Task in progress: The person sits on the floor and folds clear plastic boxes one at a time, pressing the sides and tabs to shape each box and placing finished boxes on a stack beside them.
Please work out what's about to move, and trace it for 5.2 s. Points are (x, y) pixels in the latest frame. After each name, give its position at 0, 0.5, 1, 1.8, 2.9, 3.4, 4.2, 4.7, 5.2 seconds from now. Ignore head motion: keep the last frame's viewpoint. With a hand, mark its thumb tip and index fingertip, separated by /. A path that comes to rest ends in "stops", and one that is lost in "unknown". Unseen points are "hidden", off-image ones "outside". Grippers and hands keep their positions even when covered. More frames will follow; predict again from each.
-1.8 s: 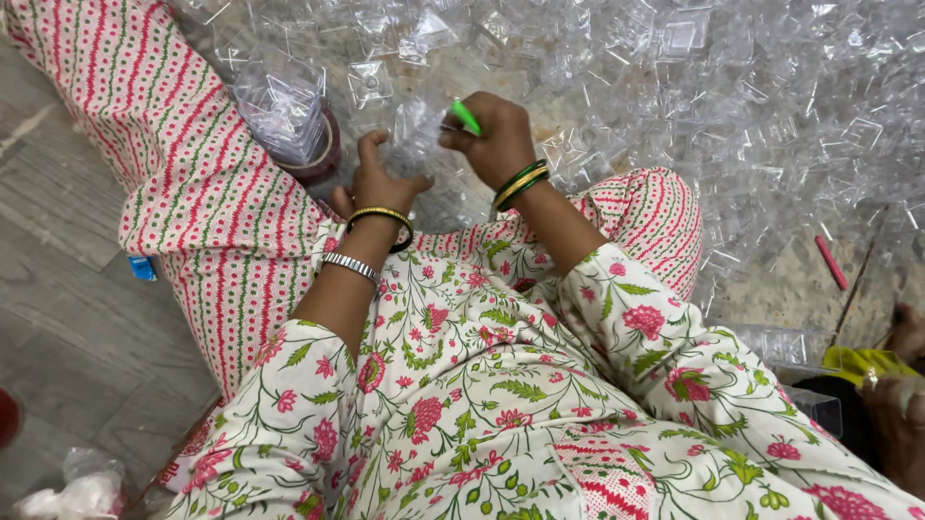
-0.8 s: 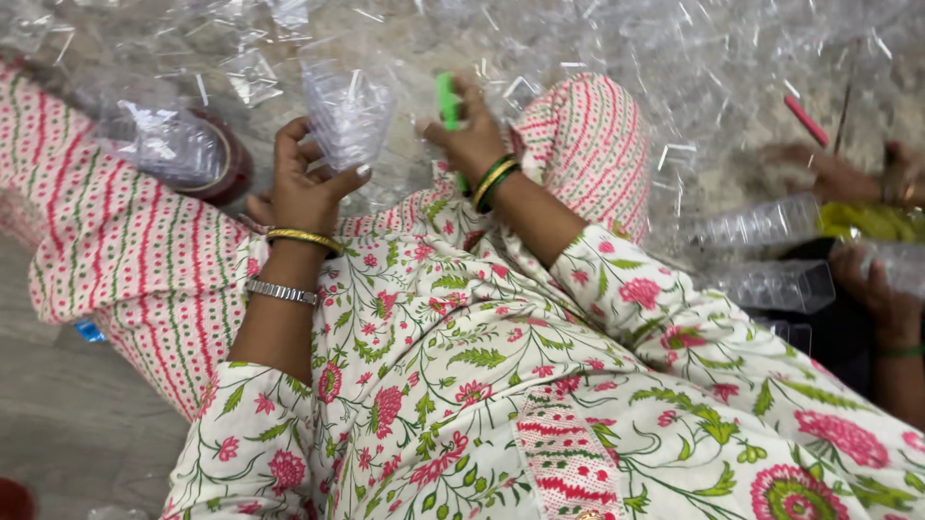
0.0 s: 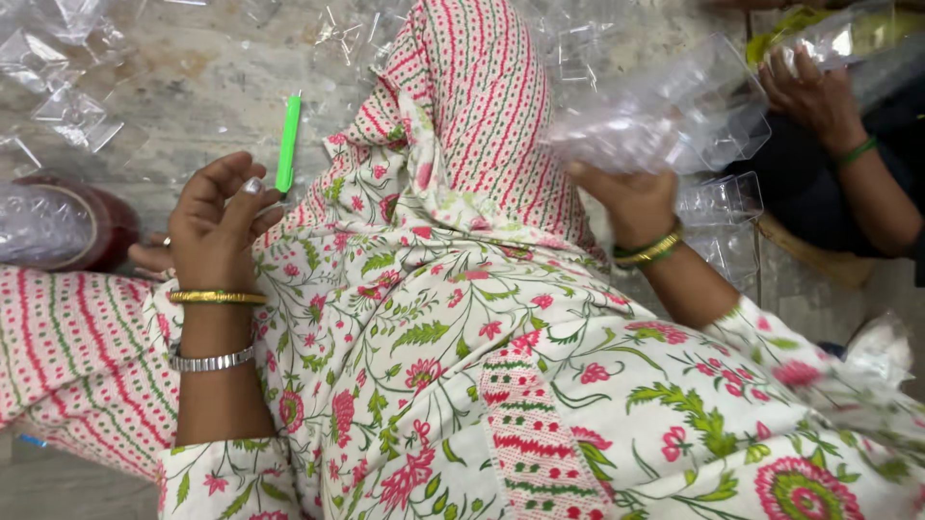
green craft knife: (289, 142) (289, 142) (289, 142) (289, 142) (289, 142) (284, 153) (293, 152) (312, 112) (309, 120)
stack of nested clear plastic boxes: (658, 123) (674, 154) (679, 59) stops
clear plastic box: hidden hidden hidden hidden outside (233, 157) (259, 160) (222, 180) (209, 187)
left hand: (250, 185)/(243, 159) (233, 182)/(228, 165) (236, 180)/(229, 163) (257, 186)/(254, 174) (257, 176)/(255, 162) (193, 155)/(183, 121) (268, 182)/(238, 130) (129, 164)/(221, 146) (140, 160)/(209, 143)
right hand: (579, 176)/(588, 157) (576, 194)/(613, 175) (575, 177)/(552, 183) outside outside (275, 123)/(241, 119) (283, 108)/(277, 113) (296, 147)/(307, 134) (283, 101)/(261, 101)

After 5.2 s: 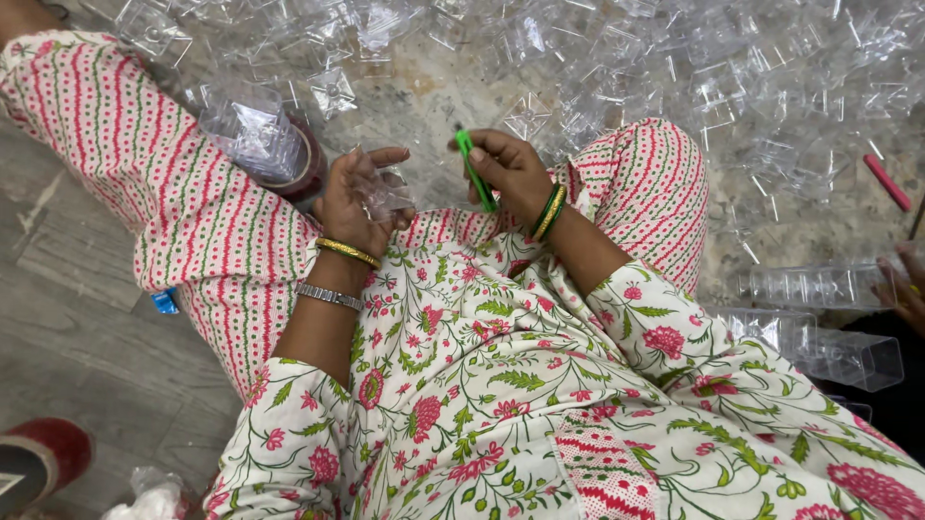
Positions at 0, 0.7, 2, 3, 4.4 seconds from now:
green craft knife: (474, 169) (441, 171) (436, 163) (502, 118) (494, 157)
clear plastic box: (382, 188) (399, 196) (397, 189) (406, 176) hidden
clear plastic box: (526, 117) (526, 117) (526, 117) (528, 104) (434, 164)
left hand: (351, 149)/(400, 157) (362, 154)/(380, 185) (356, 159)/(376, 169) (408, 208)/(401, 180) (448, 201)/(412, 138)
right hand: (473, 154)/(455, 145) (443, 169)/(451, 173) (441, 169)/(449, 162) (522, 136)/(514, 107) (463, 166)/(449, 157)

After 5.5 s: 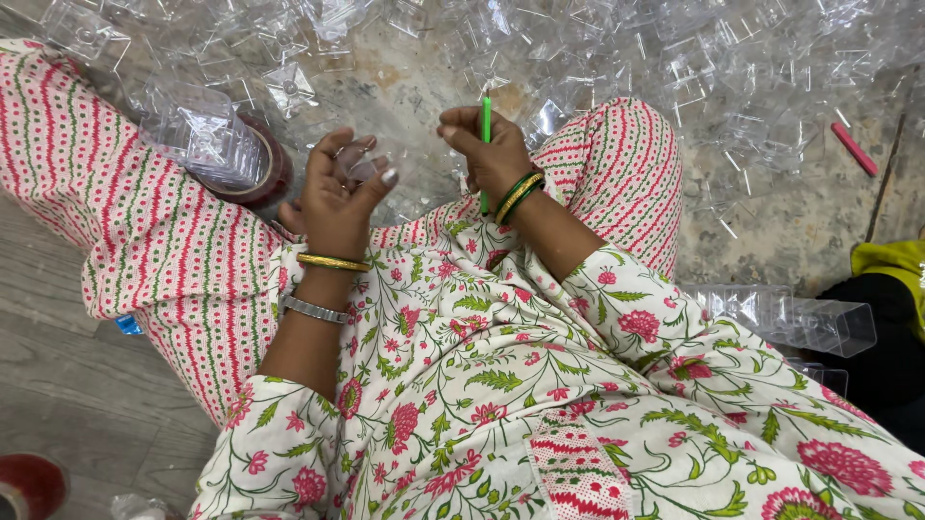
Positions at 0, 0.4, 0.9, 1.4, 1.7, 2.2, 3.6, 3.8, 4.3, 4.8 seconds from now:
green craft knife: (486, 127) (463, 144) (463, 141) (461, 144) (467, 141) (469, 116) (450, 152) (458, 144) (470, 136) (449, 132)
clear plastic box: (370, 163) (391, 163) (390, 165) (392, 170) (408, 174) (326, 147) stops
clear plastic box: hidden hidden hidden hidden hidden hidden (405, 185) (406, 169) (400, 173) (386, 195)
left hand: (391, 177)/(352, 133) (406, 194)/(367, 134) (408, 199)/(369, 136) (409, 201)/(373, 133) (418, 204)/(391, 132) (352, 169)/(296, 99) (386, 179)/(384, 159) (420, 214)/(383, 145) (429, 208)/(380, 150) (324, 161)/(390, 170)
right hand: (449, 121)/(445, 123) (428, 154)/(434, 167) (435, 152)/(433, 162) (431, 161)/(432, 163) (442, 164)/(440, 167) (451, 129)/(448, 107) (418, 158)/(423, 166) (425, 152)/(427, 162) (427, 146)/(422, 148) (441, 134)/(431, 165)

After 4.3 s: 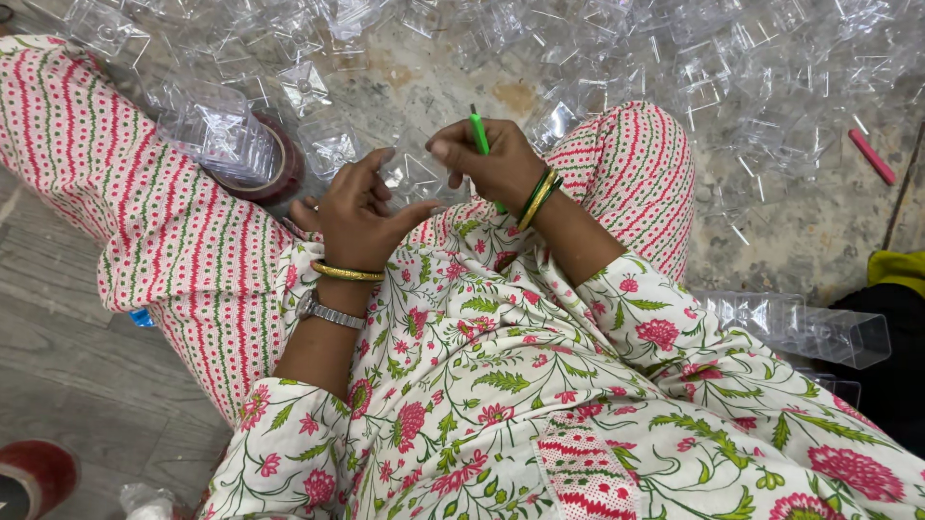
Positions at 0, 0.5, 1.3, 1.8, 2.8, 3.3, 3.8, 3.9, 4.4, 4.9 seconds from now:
green craft knife: (480, 137) (459, 133) (428, 181) (423, 173) (473, 148) (540, 71) (528, 94) (516, 101) (498, 118) (485, 125)
clear plastic box: (409, 173) (395, 195) (384, 203) (375, 194) (419, 177) (325, 142) (327, 151) (331, 148) (328, 142) (328, 142)
clear plastic box: (554, 123) (554, 123) (554, 123) (554, 123) (554, 123) hidden hidden hidden (521, 93) (482, 106)
left hand: (437, 209)/(390, 150) (335, 161)/(399, 171) (325, 160)/(383, 168) (322, 167)/(351, 149) (422, 186)/(386, 138) (362, 155)/(296, 113) (338, 157)/(282, 108) (341, 165)/(287, 108) (352, 172)/(349, 140) (402, 186)/(404, 173)
right hand: (437, 147)/(432, 149) (451, 135)/(441, 166) (430, 171)/(441, 192) (428, 162)/(432, 191) (438, 162)/(438, 166) (517, 77)/(535, 71) (525, 121)/(539, 87) (518, 132)/(527, 99) (504, 136)/(508, 111) (484, 139)/(490, 133)

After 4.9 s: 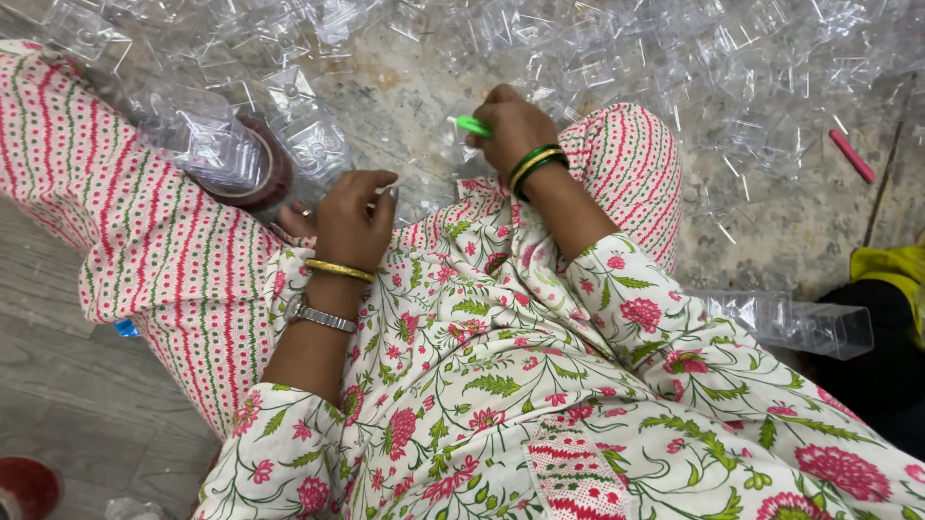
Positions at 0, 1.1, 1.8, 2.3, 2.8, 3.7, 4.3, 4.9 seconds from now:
green craft knife: (473, 127) (470, 134) (463, 154) (460, 150) (541, 57) (478, 119) (438, 140) (421, 183)
clear plastic box: (470, 108) (373, 196) (387, 177) (390, 179) (177, 120) (161, 111) stops
clear plastic box: hidden hidden hidden hidden (572, 29) (433, 159) (385, 192) (374, 218)
left hand: (390, 190)/(392, 176) (323, 162)/(384, 169) (326, 163)/(367, 155) (423, 203)/(371, 151) (228, 117)/(112, 90) (396, 212)/(339, 151) (399, 223)/(363, 161) (329, 186)/(395, 203)
right hand: (472, 141)/(478, 136) (441, 141)/(438, 141) (438, 148)/(412, 146) (428, 152)/(411, 150) (534, 67)/(558, 23) (446, 118)/(449, 127) (445, 143)/(420, 151) (431, 169)/(425, 198)

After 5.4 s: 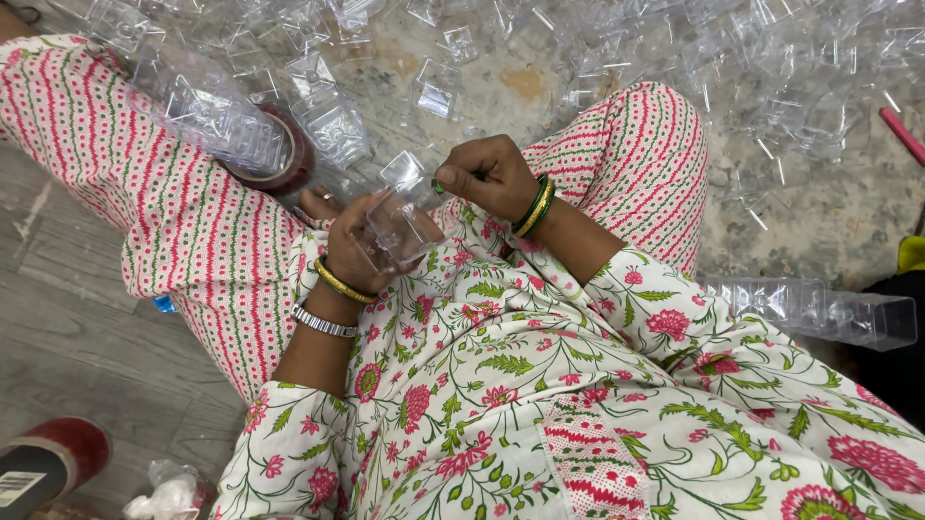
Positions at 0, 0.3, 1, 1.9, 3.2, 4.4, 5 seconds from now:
green craft knife: (438, 185) (435, 183) (436, 180) (433, 168) (470, 154) (464, 127) (481, 104)
clear plastic box: (396, 228) (397, 229) (393, 211) (403, 196) (424, 199) (173, 80) (166, 69)
left hand: (375, 183)/(417, 210) (382, 190)/(413, 212) (354, 187)/(395, 201) (352, 175)/(381, 181) (443, 213)/(397, 149) (253, 125)/(104, 89) (367, 182)/(265, 138)
right hand: (443, 175)/(455, 192) (441, 179)/(445, 186) (439, 176)/(452, 193) (441, 161)/(444, 186) (444, 167)/(440, 167) (467, 139)/(451, 107) (462, 122)/(471, 81)

